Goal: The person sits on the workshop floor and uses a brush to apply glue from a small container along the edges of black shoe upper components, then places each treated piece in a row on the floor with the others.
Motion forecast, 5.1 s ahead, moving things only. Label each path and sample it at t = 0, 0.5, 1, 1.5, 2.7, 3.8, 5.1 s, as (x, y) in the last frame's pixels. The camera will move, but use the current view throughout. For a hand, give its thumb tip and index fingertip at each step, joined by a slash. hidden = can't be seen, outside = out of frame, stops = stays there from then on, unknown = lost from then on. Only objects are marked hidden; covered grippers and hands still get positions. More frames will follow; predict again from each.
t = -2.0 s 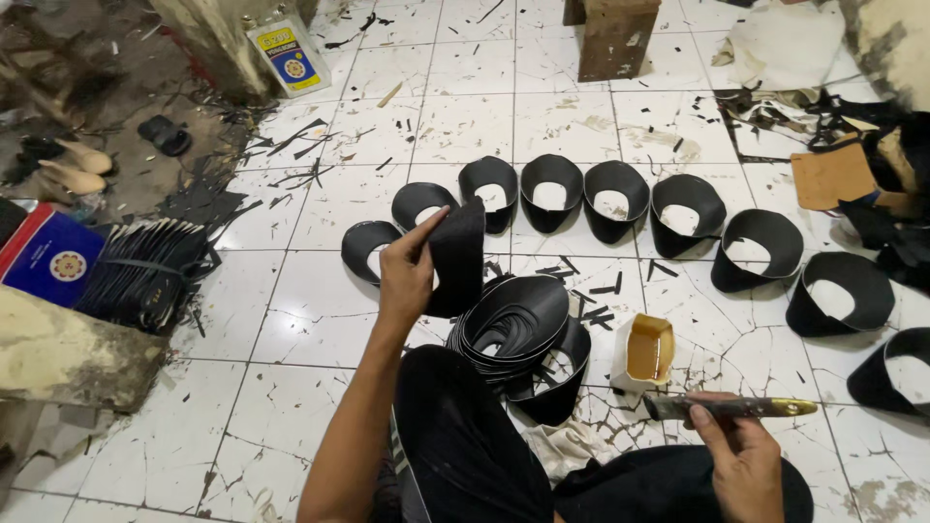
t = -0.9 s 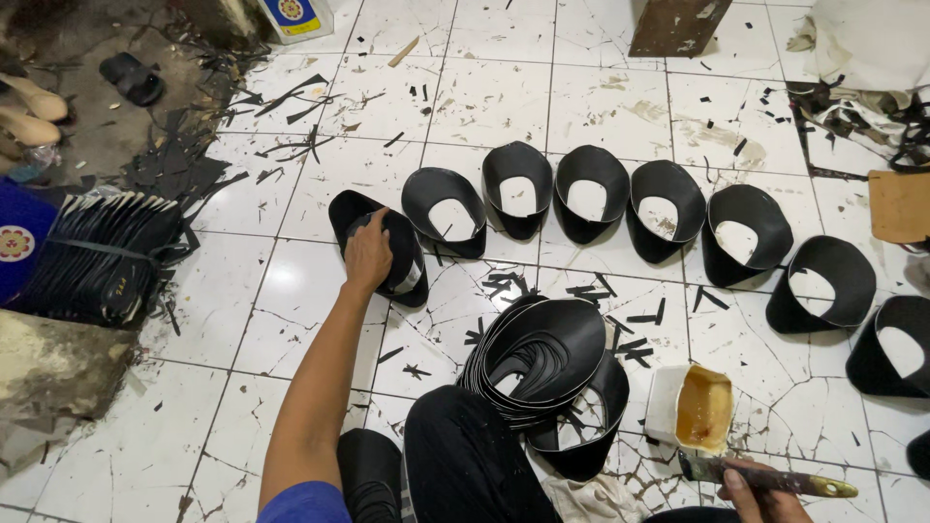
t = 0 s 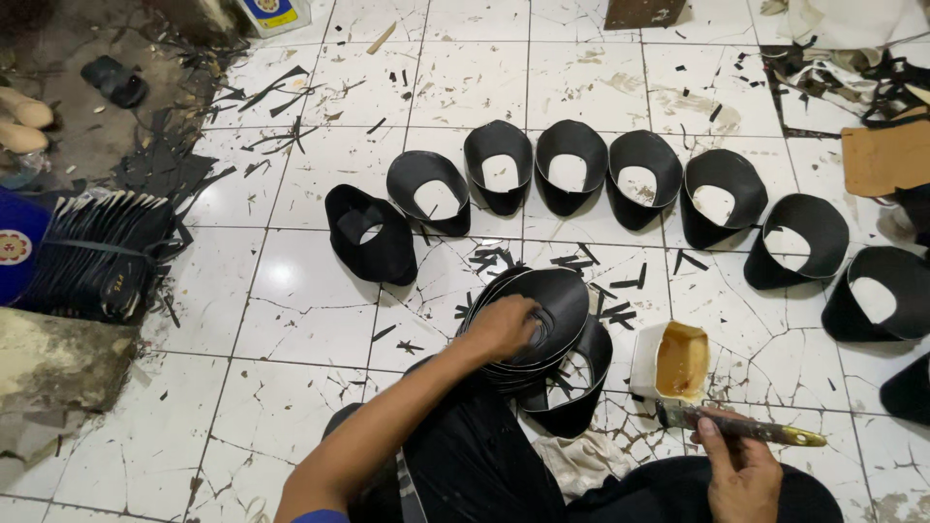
glue brush with yellow-tipped handle: (741, 427) (777, 459) (793, 470) (892, 465) (743, 431) (702, 475) (703, 480)
black shoe upper: (541, 315) (534, 309) (545, 296) (693, 392) (555, 471) (597, 378) (514, 366)
left hand: (542, 323)/(536, 309) (549, 340)/(530, 334) (547, 309)/(546, 308) (598, 421)/(617, 416) (676, 462)/(630, 400) (620, 437)/(620, 371) (601, 416)/(621, 368)
right hand: (706, 426)/(708, 413) (735, 449)/(740, 431) (770, 458)/(773, 432) (796, 460)/(875, 415) (665, 473)/(759, 393) (690, 474)/(674, 444) (670, 469)/(673, 442)

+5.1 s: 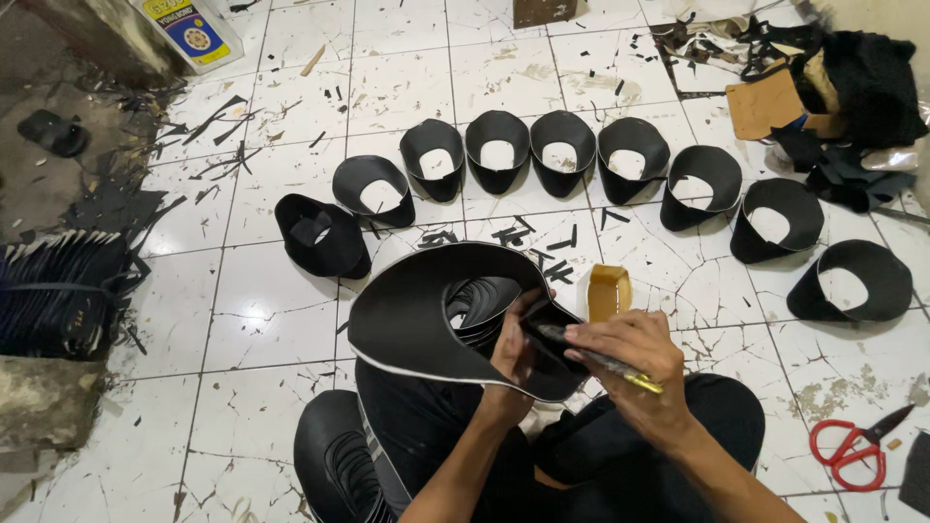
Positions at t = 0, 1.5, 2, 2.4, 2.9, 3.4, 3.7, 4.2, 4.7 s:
glue brush with yellow-tipped handle: (599, 359) (589, 311) (641, 290) (611, 304) (631, 316) (636, 323) (640, 319) (623, 333) (614, 335)
black shoe upper: (458, 320) (566, 412) (489, 324) (463, 327) (467, 295) (474, 295) (500, 305) (502, 421) (528, 420)
left hand: (516, 328)/(535, 292) (565, 343)/(560, 340) (548, 340)/(542, 337) (535, 346)/(532, 339) (516, 329)/(527, 328) (533, 344)/(544, 349) (540, 349)/(532, 376) (528, 338)/(530, 336) (524, 328)/(521, 328)
right hand: (575, 359)/(571, 333) (571, 364)/(579, 286) (623, 294)/(619, 284) (600, 309)/(615, 305) (619, 332)/(629, 332) (597, 334)/(593, 320) (602, 327)/(601, 313) (599, 352)/(589, 343) (590, 349)/(582, 342)

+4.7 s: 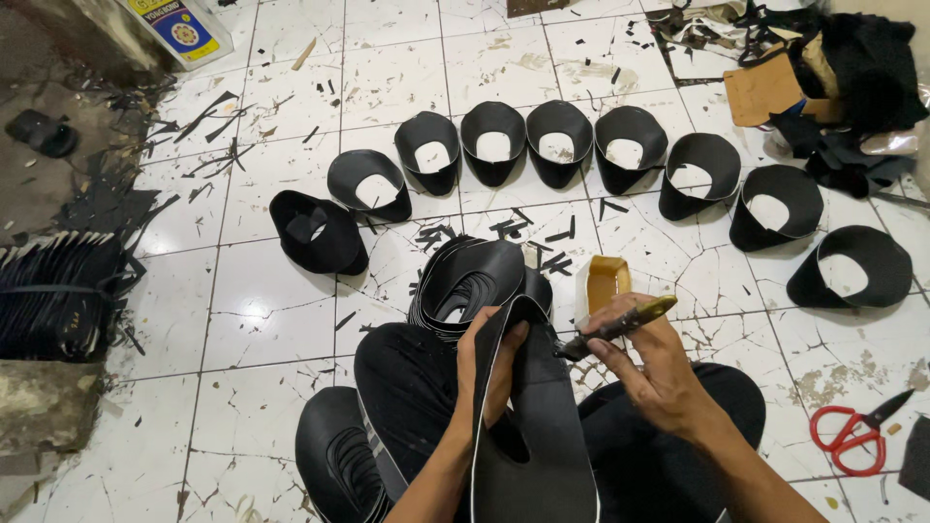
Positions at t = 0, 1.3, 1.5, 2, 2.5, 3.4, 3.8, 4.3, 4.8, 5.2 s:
glue brush with yellow-tipped handle: (616, 327) (595, 331) (600, 326) (594, 348) (608, 294) (632, 330) (613, 301) (649, 345) (654, 317) (604, 309)
black shoe upper: (530, 414) (518, 394) (536, 398) (537, 414) (469, 414) (510, 402) (516, 402) (494, 375) (510, 363) (518, 364)
left hand: (524, 322)/(522, 322) (525, 333)/(533, 342) (520, 329)/(529, 348) (510, 320)/(506, 315) (501, 330)/(494, 316) (523, 325)/(526, 313) (526, 335)/(526, 321) (483, 314)/(472, 304) (529, 339)/(528, 323) (534, 348)/(535, 322)
right hand: (592, 342)/(584, 335) (571, 334)/(567, 318) (576, 336)/(576, 318) (583, 369)/(581, 354) (598, 299)/(607, 296) (592, 330)/(592, 310) (586, 319)/(576, 310) (622, 349)/(617, 321) (617, 318)/(615, 297) (571, 319)/(571, 301)

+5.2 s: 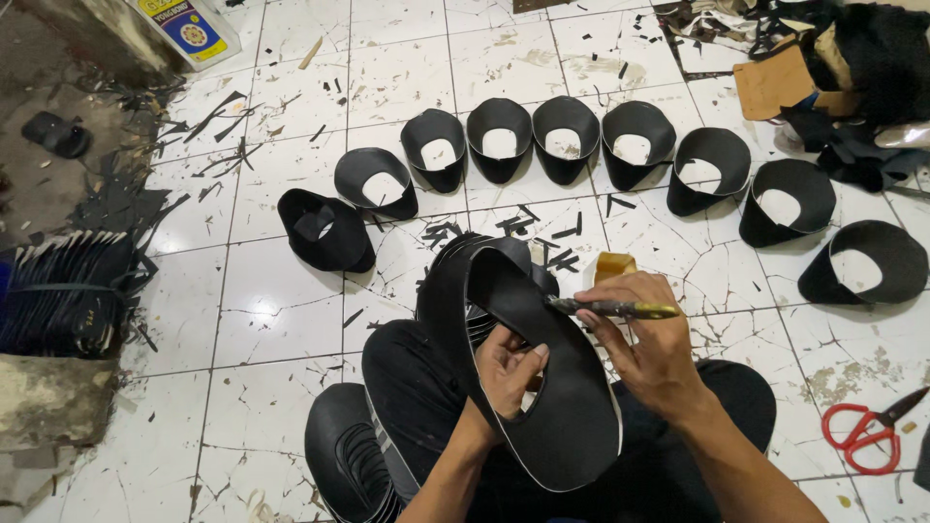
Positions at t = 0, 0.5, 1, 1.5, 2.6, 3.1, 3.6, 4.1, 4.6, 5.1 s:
glue brush with yellow-tipped handle: (613, 308) (629, 335) (640, 348) (621, 288) (629, 308) (629, 322) (630, 312) (605, 335) (619, 289) (631, 279)
black shoe upper: (526, 363) (502, 357) (476, 344) (422, 409) (458, 371) (451, 384) (498, 401) (489, 389) (471, 375) (480, 370)
left hand: (543, 347)/(543, 321) (513, 331)/(507, 303) (488, 313)/(475, 284) (494, 356)/(495, 364) (506, 350)/(524, 354) (508, 344)/(515, 352) (532, 353)/(534, 370) (510, 335)/(515, 343) (520, 370)/(519, 362) (514, 342)/(503, 358)
right hand: (580, 318)/(580, 300) (597, 343)/(600, 323) (605, 351)/(608, 338) (612, 291)/(621, 281) (605, 324)/(598, 314) (599, 333)/(601, 321) (602, 325)/(601, 315) (594, 349)/(585, 338) (610, 295)/(623, 292) (621, 287)/(625, 282)

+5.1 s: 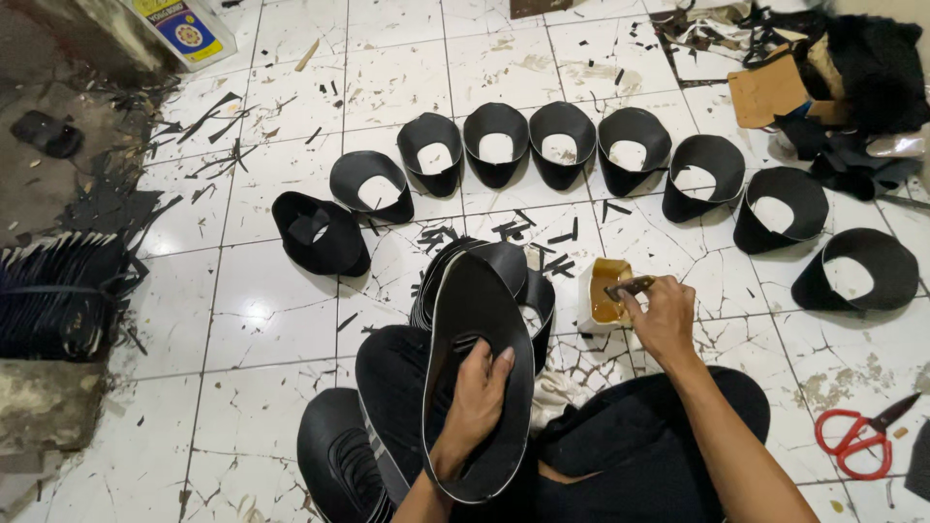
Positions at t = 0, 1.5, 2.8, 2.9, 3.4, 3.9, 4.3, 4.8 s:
glue brush with yellow-tipped handle: (628, 286) (608, 392) (640, 325) (641, 323) (658, 334) (665, 343) (644, 343) (630, 363)
black shoe upper: (477, 378) (501, 370) (517, 307) (498, 280) (362, 156) (364, 169) (368, 175) (368, 175)
left hand: (511, 350)/(500, 366) (496, 315)/(501, 330) (474, 273)/(487, 274) (470, 252)/(484, 240) (369, 134)/(375, 116) (372, 152)/(379, 138) (470, 253)/(472, 252) (491, 301)/(486, 300)
right hand: (618, 294)/(623, 289) (587, 405)/(583, 401) (585, 384)/(654, 299) (588, 370)/(652, 294) (663, 307)/(648, 305) (668, 318)/(657, 319) (626, 339)/(656, 311) (598, 385)/(646, 338)

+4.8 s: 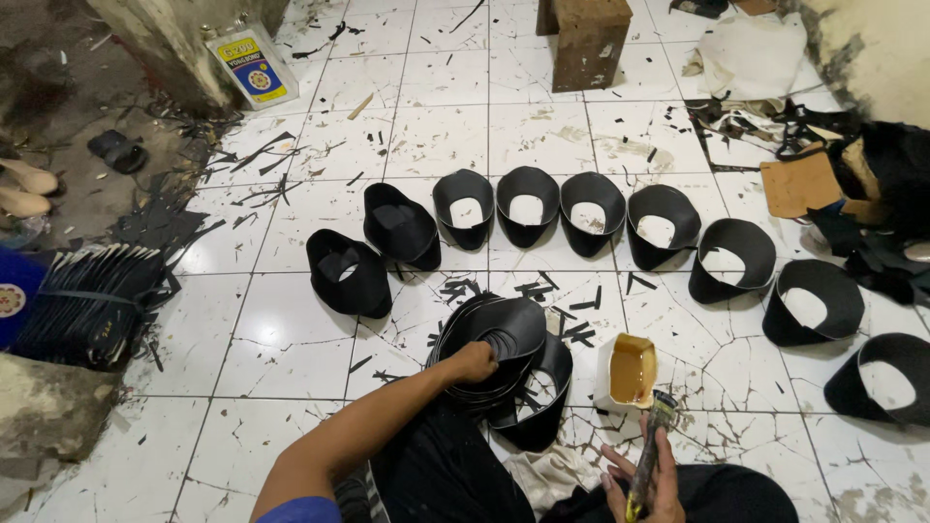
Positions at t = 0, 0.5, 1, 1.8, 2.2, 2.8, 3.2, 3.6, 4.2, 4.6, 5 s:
glue brush with yellow-tipped handle: (648, 455) (736, 429) (731, 425) (657, 406) (657, 458) (611, 453) (623, 427) (612, 454) (617, 430) (600, 443) (604, 440)
black shoe upper: (503, 336) (638, 429) (600, 440) (536, 470) (509, 397) (547, 422) (561, 459) (542, 456) (492, 416) (493, 440) (514, 440)
left hand: (507, 365)/(501, 363) (552, 407)/(572, 401) (581, 453)/(588, 431) (603, 436)/(571, 398) (556, 425)/(556, 376) (566, 430)/(560, 374) (566, 434)/(572, 376) (563, 415)/(559, 365) (554, 404)/(549, 353) (546, 407)/(548, 362) (558, 402)/(553, 358)
right hand: (612, 474)/(667, 430) (695, 432)/(754, 405) (688, 442)/(729, 379) (608, 444)/(667, 375) (626, 458)/(622, 425) (608, 445)/(593, 417) (592, 439)/(592, 420) (598, 453)/(592, 426) (592, 426)/(598, 401) (582, 464)/(578, 441) (580, 457)/(579, 433)

